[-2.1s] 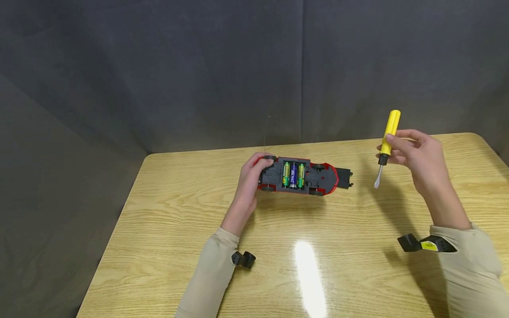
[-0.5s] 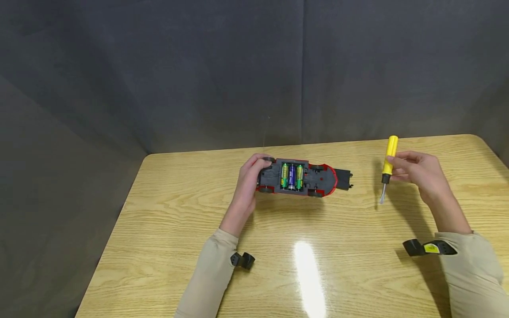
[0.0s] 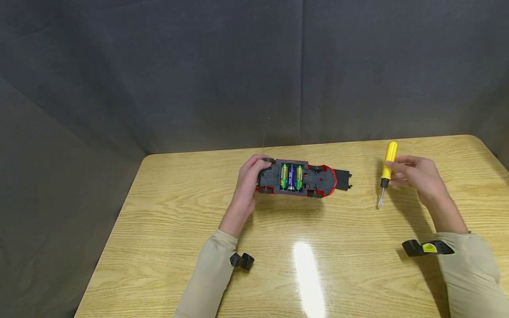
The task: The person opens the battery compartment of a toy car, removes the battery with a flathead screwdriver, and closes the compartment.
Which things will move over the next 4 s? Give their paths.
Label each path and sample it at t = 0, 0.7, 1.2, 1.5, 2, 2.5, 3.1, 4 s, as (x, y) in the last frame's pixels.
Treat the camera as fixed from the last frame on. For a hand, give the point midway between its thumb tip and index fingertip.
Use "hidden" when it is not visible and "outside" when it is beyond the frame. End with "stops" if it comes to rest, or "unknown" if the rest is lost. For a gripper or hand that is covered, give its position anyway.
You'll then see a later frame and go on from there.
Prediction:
yellow-handled flathead screwdriver: (387, 173) (386, 176) (387, 180) (387, 180) (386, 184) stops
right hand: (381, 162) (381, 165) (381, 168) (381, 170) (378, 172) stops

